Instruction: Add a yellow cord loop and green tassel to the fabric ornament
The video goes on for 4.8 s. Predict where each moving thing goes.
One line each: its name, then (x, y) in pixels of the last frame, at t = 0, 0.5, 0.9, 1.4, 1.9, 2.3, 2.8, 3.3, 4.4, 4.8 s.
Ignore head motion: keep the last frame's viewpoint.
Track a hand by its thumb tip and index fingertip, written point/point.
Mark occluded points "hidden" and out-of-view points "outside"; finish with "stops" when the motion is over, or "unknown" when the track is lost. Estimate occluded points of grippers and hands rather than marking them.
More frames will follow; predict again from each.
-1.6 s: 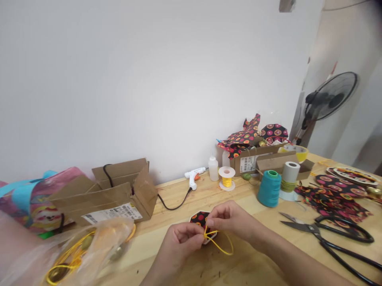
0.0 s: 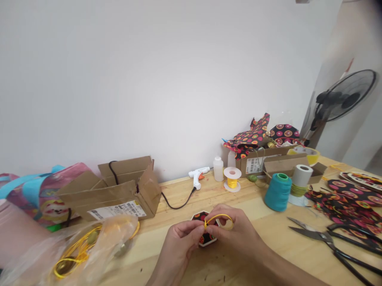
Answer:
yellow knotted cord: (207, 223) (208, 227) (207, 228) (209, 225) (207, 232) (211, 227) (210, 233) (210, 231) (206, 228) (207, 229)
left hand: (206, 228)/(205, 225) (206, 228)/(207, 227) (205, 227)/(205, 228) (206, 228)/(206, 229) (204, 228)/(207, 230) (211, 233)/(211, 230) (208, 234)/(211, 237) (210, 234)/(212, 235) (207, 230)/(206, 232) (207, 230)/(207, 233)
right hand: (206, 228)/(204, 227) (210, 226)/(206, 230) (206, 240)/(201, 214) (206, 229)/(205, 231) (205, 235)/(207, 233) (210, 233)/(209, 236) (212, 236)/(209, 240) (210, 233)/(210, 237) (206, 230)/(209, 236) (206, 235)/(205, 226)

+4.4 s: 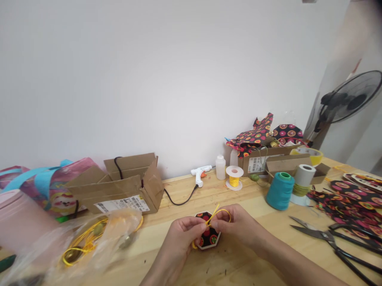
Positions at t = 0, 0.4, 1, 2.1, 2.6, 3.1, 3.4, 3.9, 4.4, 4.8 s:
yellow knotted cord: (208, 222) (209, 223) (209, 227) (207, 227) (210, 230) (215, 239) (206, 226) (207, 224) (209, 224) (208, 228)
left hand: (209, 224)/(208, 226) (209, 224)/(209, 227) (210, 230)/(212, 231) (207, 226)/(210, 230) (211, 228)/(210, 230) (219, 240)/(218, 244) (207, 223)/(208, 226) (206, 223)/(207, 222) (209, 224)/(210, 222) (207, 219)/(214, 233)
right hand: (209, 224)/(211, 230) (208, 228)/(207, 221) (209, 225)/(209, 227) (210, 226)/(208, 230) (213, 214)/(211, 227) (214, 219)/(212, 227) (216, 225)/(209, 227) (213, 225)/(205, 218) (211, 222)/(208, 225) (214, 224)/(211, 228)

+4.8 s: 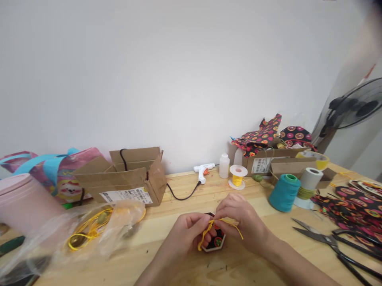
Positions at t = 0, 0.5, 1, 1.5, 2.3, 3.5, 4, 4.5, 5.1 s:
yellow knotted cord: (211, 223) (213, 226) (214, 224) (213, 222) (212, 218) (207, 228) (205, 230) (211, 222) (210, 217)
left hand: (211, 214)/(217, 229) (214, 229)/(217, 233) (215, 225)/(217, 235) (214, 225)/(216, 234) (212, 220)/(214, 224) (210, 217)/(214, 218) (209, 216)/(212, 223) (211, 222)/(214, 227) (211, 221)/(210, 229)
right hand: (217, 220)/(215, 223) (217, 225)/(216, 228) (217, 223)/(215, 228) (217, 221)/(214, 223) (216, 215)/(215, 220) (218, 225)/(214, 233) (217, 227)/(212, 232) (217, 220)/(215, 225) (216, 218)/(214, 221)

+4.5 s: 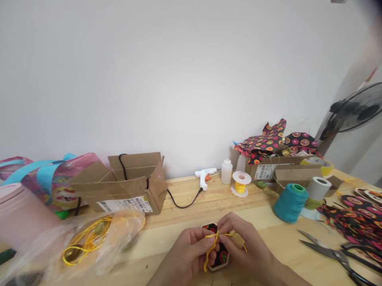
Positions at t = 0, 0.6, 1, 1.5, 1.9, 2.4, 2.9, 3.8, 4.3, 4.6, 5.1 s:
yellow knotted cord: (216, 237) (215, 231) (216, 233) (216, 235) (211, 228) (212, 227) (217, 231) (218, 237) stops
left hand: (217, 237)/(219, 243) (216, 236)/(216, 245) (216, 232)/(215, 244) (219, 233)/(219, 246) (213, 227)/(214, 241) (214, 232)/(218, 237) (221, 234)/(222, 244) (219, 237)/(221, 251) (219, 234)/(220, 250) (221, 239)/(225, 249) (222, 241)/(227, 240)
right hand: (222, 235)/(221, 241) (221, 232)/(220, 235) (221, 235)/(218, 237) (220, 239)/(217, 240) (213, 229)/(210, 230) (213, 224)/(209, 229) (215, 226)/(214, 229) (218, 235)/(216, 235) (217, 236)/(215, 236) (217, 237)/(215, 238) (218, 232)/(217, 234)

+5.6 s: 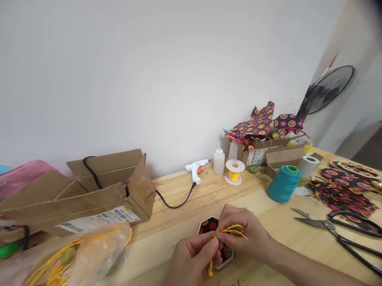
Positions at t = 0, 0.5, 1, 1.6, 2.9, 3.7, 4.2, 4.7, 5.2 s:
yellow knotted cord: (216, 235) (217, 240) (217, 247) (219, 257) (217, 251) (219, 261) (216, 258) (210, 247) (210, 243)
left hand: (220, 240)/(226, 240) (220, 244)/(222, 246) (221, 254)/(227, 265) (216, 250)/(224, 265) (217, 255)/(219, 270) (222, 265)/(225, 281) (217, 265)/(222, 283) (210, 245)/(217, 255) (212, 245)/(215, 252)
right hand: (218, 236)/(216, 238) (221, 236)/(217, 234) (219, 260)/(212, 246) (221, 254)/(219, 251) (224, 245)/(217, 243) (233, 282)/(217, 260) (216, 259)/(216, 257) (216, 248)/(219, 250) (218, 232)/(218, 237)

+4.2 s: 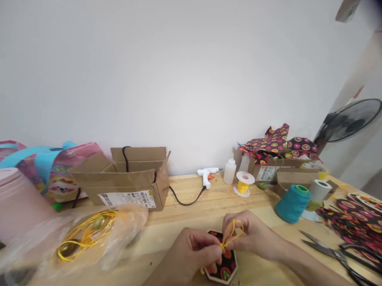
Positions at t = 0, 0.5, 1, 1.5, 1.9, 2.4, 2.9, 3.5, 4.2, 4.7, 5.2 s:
yellow knotted cord: (223, 246) (218, 237) (218, 234) (216, 233) (220, 235) (210, 224) (209, 222) (209, 221) (209, 223) stops
left hand: (224, 250)/(226, 266) (218, 237)/(223, 247) (221, 235)/(221, 244) (215, 232)/(219, 238) (219, 235)/(222, 240) (209, 221)/(210, 226) (209, 221)/(209, 227) (206, 221)/(208, 233) (208, 222)/(210, 231) (210, 225)/(214, 235) (209, 224)/(212, 227)
right hand: (223, 246)/(223, 246) (225, 235)/(226, 241) (227, 226)/(226, 230) (218, 239)/(222, 250) (217, 222)/(219, 226) (214, 228)/(211, 233) (213, 225)/(213, 231) (222, 217)/(219, 221) (220, 220)/(216, 225) (215, 222)/(217, 226) (219, 227)/(217, 231)

